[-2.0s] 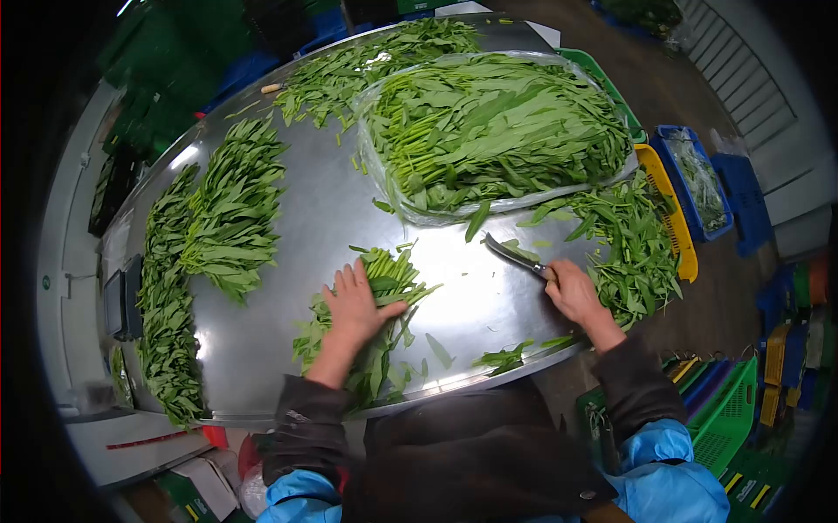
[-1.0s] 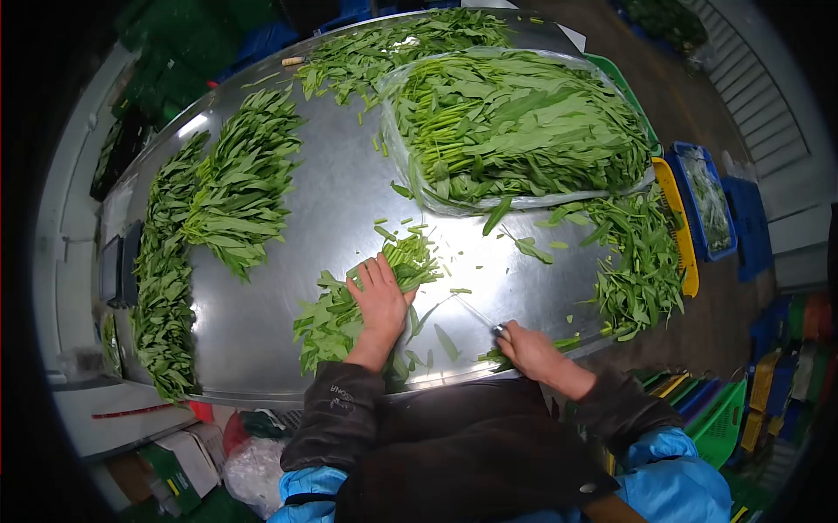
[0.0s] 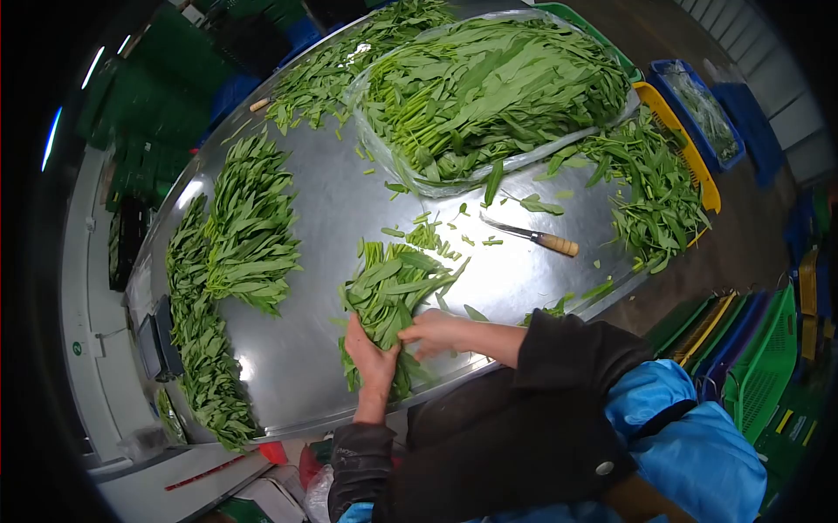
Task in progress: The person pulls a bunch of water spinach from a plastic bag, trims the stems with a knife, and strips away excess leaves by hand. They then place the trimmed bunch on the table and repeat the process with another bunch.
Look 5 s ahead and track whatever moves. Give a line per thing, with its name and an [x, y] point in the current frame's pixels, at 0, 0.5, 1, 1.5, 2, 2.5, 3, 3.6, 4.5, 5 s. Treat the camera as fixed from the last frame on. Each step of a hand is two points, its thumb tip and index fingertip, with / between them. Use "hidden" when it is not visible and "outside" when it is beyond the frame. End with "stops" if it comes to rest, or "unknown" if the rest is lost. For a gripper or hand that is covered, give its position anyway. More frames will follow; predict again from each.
bunch of water spinach: [389, 301] [394, 295] [396, 303] [400, 291] [405, 304] [426, 322] [431, 325] [437, 329] [452, 349] [437, 351]
left hand: [399, 340]/[355, 313] [360, 351]/[367, 300] [398, 359]/[350, 313] [381, 341]/[335, 295] [362, 350]/[365, 304] [372, 369]/[377, 323] [369, 366]/[387, 336] [385, 378]/[404, 345] [386, 382]/[401, 364] [388, 384]/[367, 355]
right hand: [401, 338]/[406, 344] [492, 317]/[486, 316] [481, 305]/[474, 302] [490, 280]/[479, 275] [460, 288]/[465, 237] [472, 228]/[469, 220] [432, 299]/[443, 254] [515, 195]/[511, 192] [474, 202]/[465, 164] [504, 201]/[500, 220]

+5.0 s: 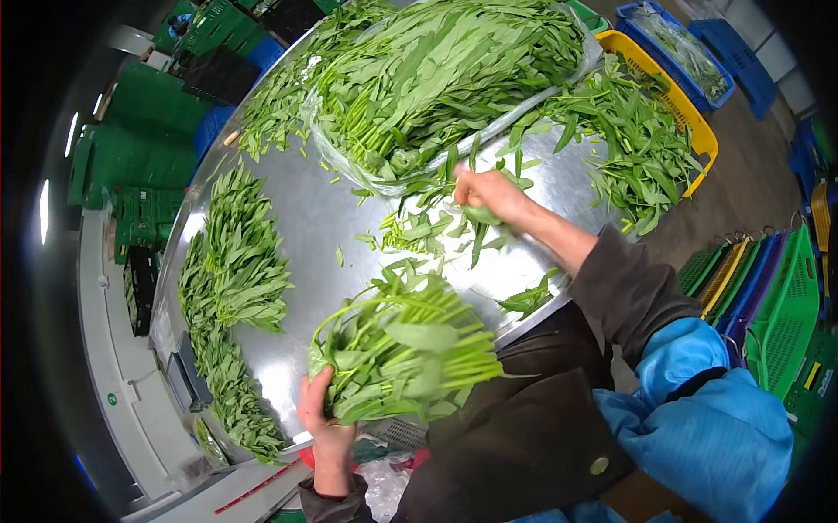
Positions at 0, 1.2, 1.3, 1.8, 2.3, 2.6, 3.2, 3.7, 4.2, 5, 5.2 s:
bunch of water spinach: [399, 353] [417, 351] [414, 346] [407, 345] [389, 346] [368, 357] [369, 347] [392, 331] [399, 327] [402, 330] [408, 328]
left hand: [359, 388]/[329, 366] [367, 388]/[369, 373] [367, 386]/[364, 369] [376, 382]/[351, 362] [362, 387]/[330, 365] [348, 396]/[310, 373] [356, 384]/[318, 370] [386, 372]/[337, 363] [380, 373]/[333, 355] [384, 374]/[335, 361] [392, 371]/[346, 355]
right hand: [448, 191]/[454, 208] [412, 269]/[413, 278] [415, 260]/[418, 273] [409, 221]/[405, 218] [411, 270]/[422, 265] [439, 231]/[443, 216] [395, 324]/[363, 290] [404, 297]/[393, 297] [419, 292]/[418, 294] [433, 284]/[420, 272] [449, 300]/[432, 293]

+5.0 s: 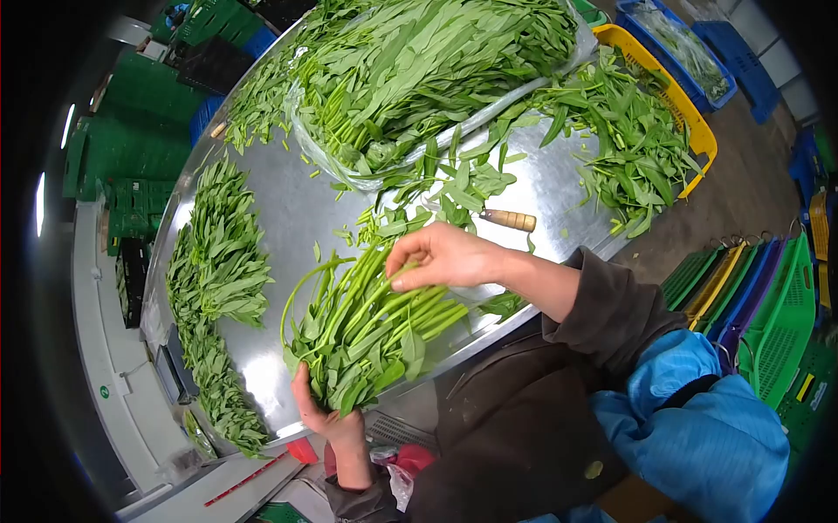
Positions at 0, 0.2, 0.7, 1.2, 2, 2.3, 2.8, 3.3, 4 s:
bunch of water spinach: [367, 333] [373, 332] [380, 312] [366, 303] [368, 309] [361, 311] [376, 303] [354, 310] [344, 302]
left hand: [351, 377]/[300, 363] [360, 374]/[311, 357] [356, 357]/[304, 337] [343, 348]/[296, 324] [354, 348]/[311, 321] [343, 362]/[300, 332] [358, 353]/[315, 315] [335, 360]/[299, 324] [334, 358]/[296, 324]
right hand: [396, 287]/[386, 274] [413, 304]/[398, 296] [424, 249]/[413, 225] [402, 278]/[376, 260] [409, 283]/[369, 237] [443, 187]/[437, 180] [425, 220]/[426, 222] [430, 160]/[420, 173] [424, 208]/[431, 211]

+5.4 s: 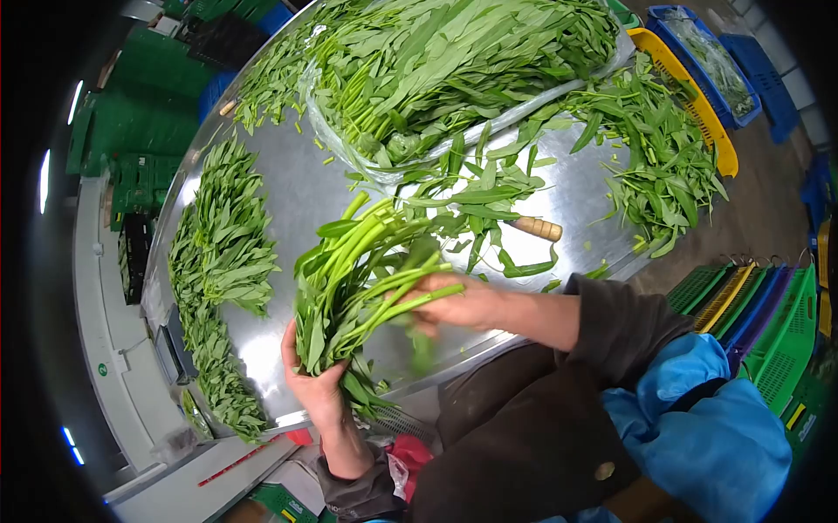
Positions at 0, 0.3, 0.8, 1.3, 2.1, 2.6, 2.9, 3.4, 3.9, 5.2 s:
bunch of water spinach: [354, 298] [319, 308] [329, 301] [353, 316] [375, 324] [358, 319] [365, 328] [322, 323] [322, 321] [270, 344]
left hand: [344, 358]/[295, 321] [331, 370]/[307, 337] [347, 362]/[335, 333] [360, 378]/[337, 342] [369, 382]/[339, 330] [363, 386]/[341, 348] [365, 383]/[339, 340] [345, 388]/[338, 356] [342, 394]/[339, 362] [283, 401]/[264, 376]
right hand: [394, 304]/[384, 314] [450, 227]/[450, 214] [359, 294]/[352, 262] [389, 227]/[381, 181] [392, 293]/[378, 276] [425, 166]/[405, 158] [375, 287]/[353, 266] [434, 183]/[428, 176] [401, 274]/[399, 269] [372, 311]/[344, 299]

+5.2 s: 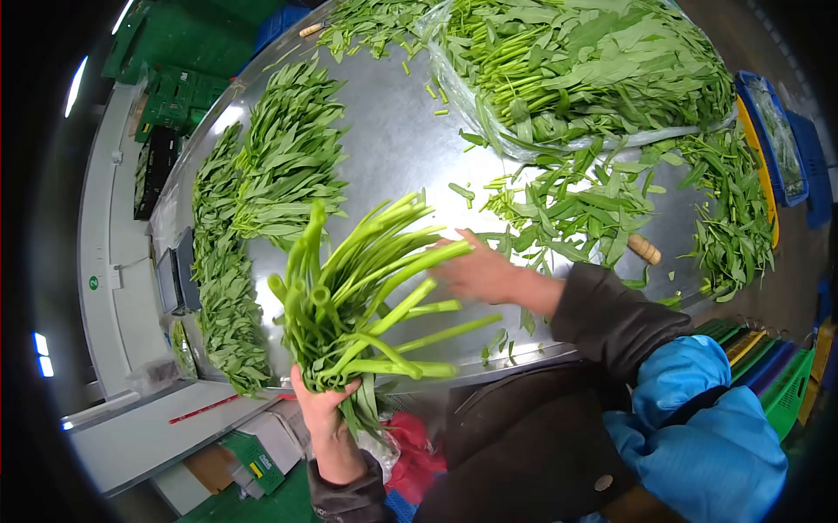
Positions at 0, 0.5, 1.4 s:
bunch of water spinach: [347, 307] [352, 260] [422, 292]
left hand: [354, 382]/[327, 345] [366, 341]/[347, 290] [388, 333]/[356, 279]
right hand: [457, 288]/[432, 268] [440, 293]/[419, 254] [541, 243]/[535, 234]

